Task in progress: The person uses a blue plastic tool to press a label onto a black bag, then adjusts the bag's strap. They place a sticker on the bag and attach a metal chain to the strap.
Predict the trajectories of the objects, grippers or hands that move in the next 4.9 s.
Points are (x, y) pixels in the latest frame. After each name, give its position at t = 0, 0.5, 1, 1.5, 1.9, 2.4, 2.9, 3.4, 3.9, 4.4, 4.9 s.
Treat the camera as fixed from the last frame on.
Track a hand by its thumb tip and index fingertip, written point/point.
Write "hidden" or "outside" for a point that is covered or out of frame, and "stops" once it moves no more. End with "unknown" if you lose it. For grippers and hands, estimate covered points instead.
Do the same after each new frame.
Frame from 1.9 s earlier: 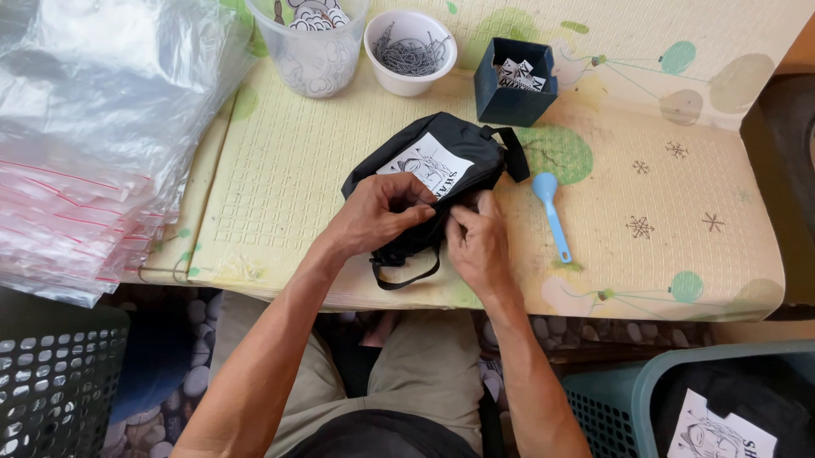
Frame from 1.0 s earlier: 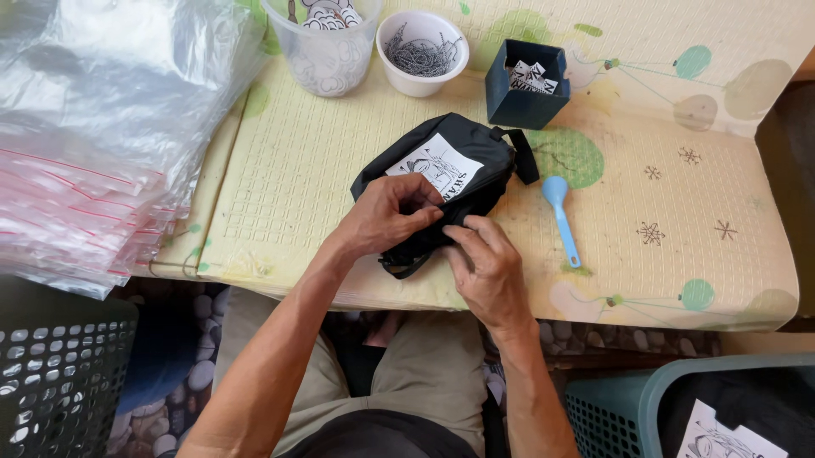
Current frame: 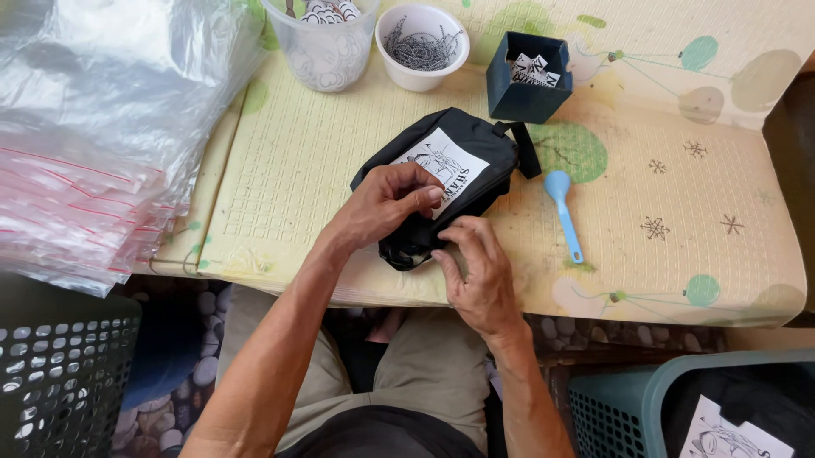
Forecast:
black pouch with white Shanks label: (433, 179) (434, 181) (435, 180) (435, 178) (435, 178) (432, 175) (431, 174) (426, 169) (421, 166) stops
left hand: (441, 194)/(442, 191) (436, 197)/(444, 198) (432, 270)/(430, 243) (417, 234)/(422, 227) (429, 237)/(427, 218) (421, 230)/(440, 216) (437, 241)/(433, 235) (427, 223)/(432, 205) (430, 225)/(432, 210) (432, 217)/(430, 215) (432, 216)/(428, 216)
right hand: (436, 246)/(440, 234) (440, 253)/(446, 261) (452, 244)/(448, 247) (441, 236)/(446, 236) (457, 226)/(464, 225) (459, 224)/(479, 207) (473, 211)/(463, 206) (463, 201)/(484, 178) (448, 209)/(456, 201) (476, 206)/(462, 205) (426, 244)/(435, 241)

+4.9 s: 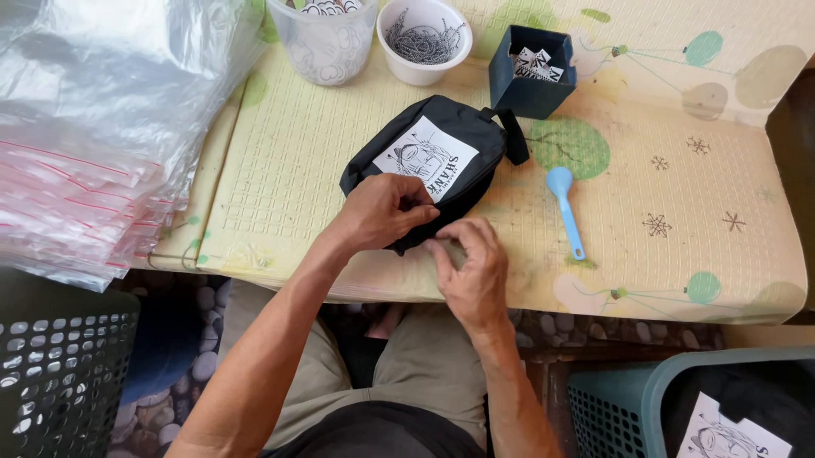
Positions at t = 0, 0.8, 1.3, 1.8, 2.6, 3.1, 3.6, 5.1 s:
left hand: (435, 212)/(431, 212) (418, 239)/(433, 211) (417, 244)/(431, 209) (400, 255)/(415, 224) (411, 240)/(413, 221) (413, 237)/(405, 223) (418, 232)/(399, 227) (413, 239)/(435, 220)
right hand: (429, 240)/(438, 237) (419, 243)/(426, 251) (436, 236)/(444, 247) (438, 235)/(440, 233) (444, 215)/(439, 219) (469, 211)/(471, 203) (457, 221)/(470, 196) (479, 173)/(514, 140)

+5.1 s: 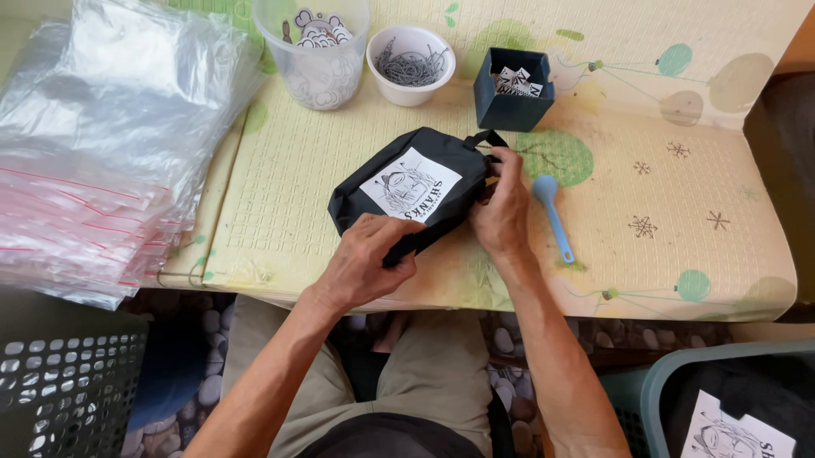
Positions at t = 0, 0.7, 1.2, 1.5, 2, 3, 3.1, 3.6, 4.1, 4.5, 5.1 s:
left hand: (404, 248)/(424, 229) (397, 225)/(404, 220) (393, 220)/(396, 224) (397, 224)/(397, 221) (404, 239)/(395, 233) (391, 224)/(384, 217) (390, 223)/(383, 218) (412, 244)/(403, 214) (396, 225)/(400, 202) (376, 209)/(380, 199) (392, 220)/(393, 209)
right hand: (466, 185)/(496, 152) (481, 184)/(476, 154) (479, 177)/(484, 149) (489, 180)/(472, 164) (511, 174)/(491, 159) (445, 220)/(438, 203) (440, 235)/(432, 211) (492, 159)/(494, 170) (511, 173)/(506, 168) (491, 207)/(493, 173) (460, 195)/(475, 180)

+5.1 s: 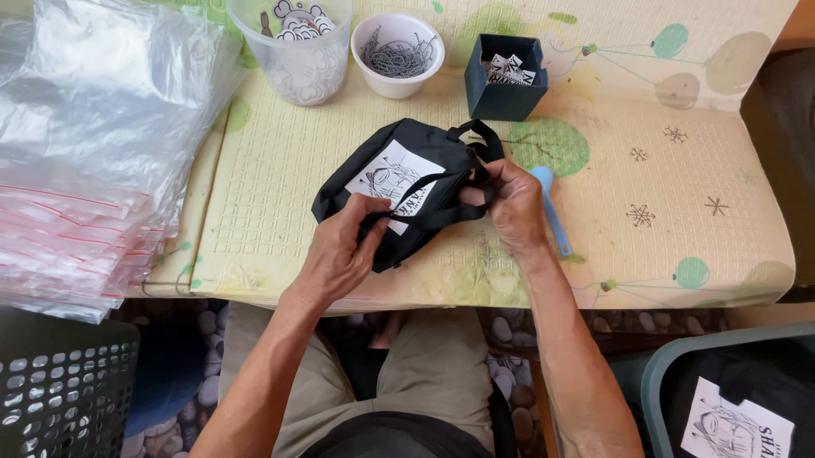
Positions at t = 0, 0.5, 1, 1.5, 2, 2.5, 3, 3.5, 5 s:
left hand: (384, 219)/(385, 208) (384, 222)/(379, 213) (387, 219)/(379, 211) (387, 218)/(379, 208) (384, 215)/(381, 205) (405, 238)/(391, 203) (393, 243)/(390, 201) (391, 245)/(390, 197) (381, 264)/(384, 192)
right hand: (454, 190)/(470, 173) (470, 166)/(473, 168) (489, 172)/(475, 166) (467, 170)/(467, 167) (467, 159)/(472, 161) (457, 207)/(487, 188) (394, 262)/(407, 266) (450, 224)/(461, 227) (475, 181)/(479, 184)

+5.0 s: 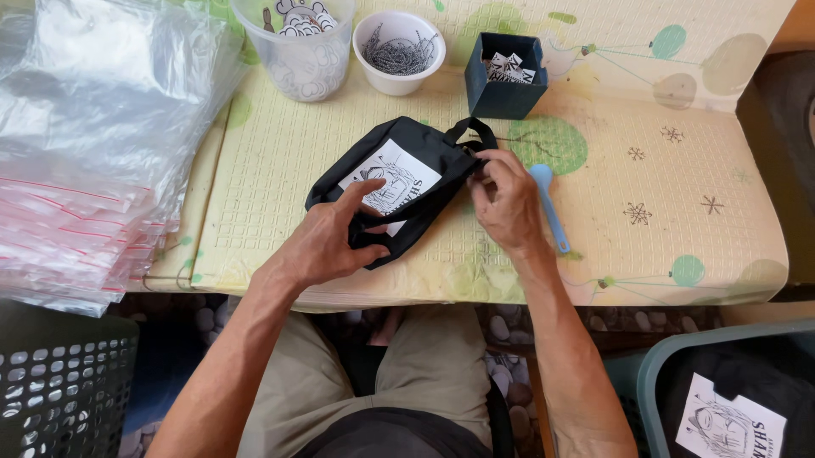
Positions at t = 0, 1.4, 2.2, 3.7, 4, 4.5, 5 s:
black pouch with white Shanks label: (391, 186) (384, 184) (377, 184) (372, 193) stops
left hand: (381, 259)/(385, 188) (475, 206)/(452, 177) (456, 188)/(451, 159) (446, 189)/(452, 167) (448, 189)/(454, 167) (450, 196)/(457, 175) (450, 193)/(458, 176)
right hand: (475, 178)/(479, 181) (482, 180)/(499, 167) (468, 187)/(492, 173) (459, 192)/(468, 200) (459, 192)/(460, 196) (462, 194)/(474, 184) (447, 225)/(462, 216)

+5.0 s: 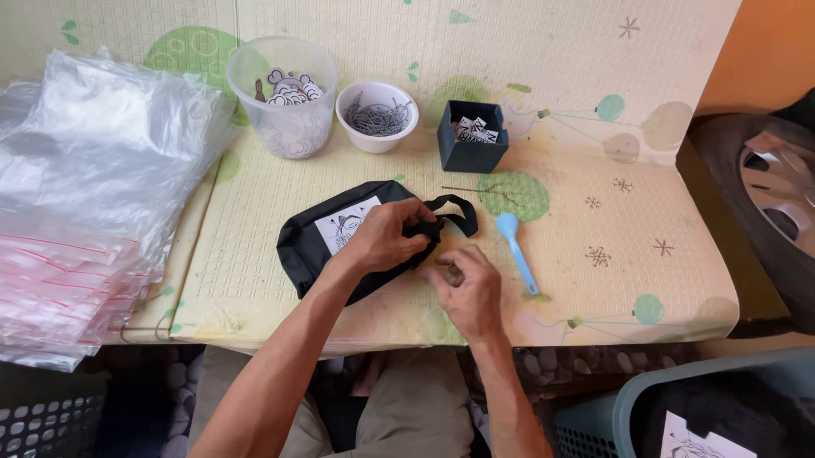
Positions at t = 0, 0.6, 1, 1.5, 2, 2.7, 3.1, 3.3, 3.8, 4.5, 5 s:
black pouch with white Shanks label: (354, 238) (354, 237) (355, 236) (355, 236) (355, 236) (360, 233) (362, 217) (365, 223) (367, 231) stops
left hand: (425, 240)/(433, 224) (424, 241)/(430, 222) (421, 238)/(430, 220) (422, 236)/(429, 217) (428, 256)/(433, 213) (382, 274)/(397, 232) (393, 265)/(376, 219) (387, 270)/(379, 225) (395, 262)/(384, 232) (385, 256)/(358, 227) (387, 255)/(358, 226)
right hand: (423, 270)/(437, 261) (454, 248)/(451, 252) (419, 261)/(429, 265) (431, 252)/(440, 252) (443, 240)/(449, 236) (447, 243)/(439, 215) (436, 252)/(422, 228) (435, 258)/(423, 236) (406, 205)/(407, 204) (282, 119)/(277, 100) (273, 84)/(270, 88)

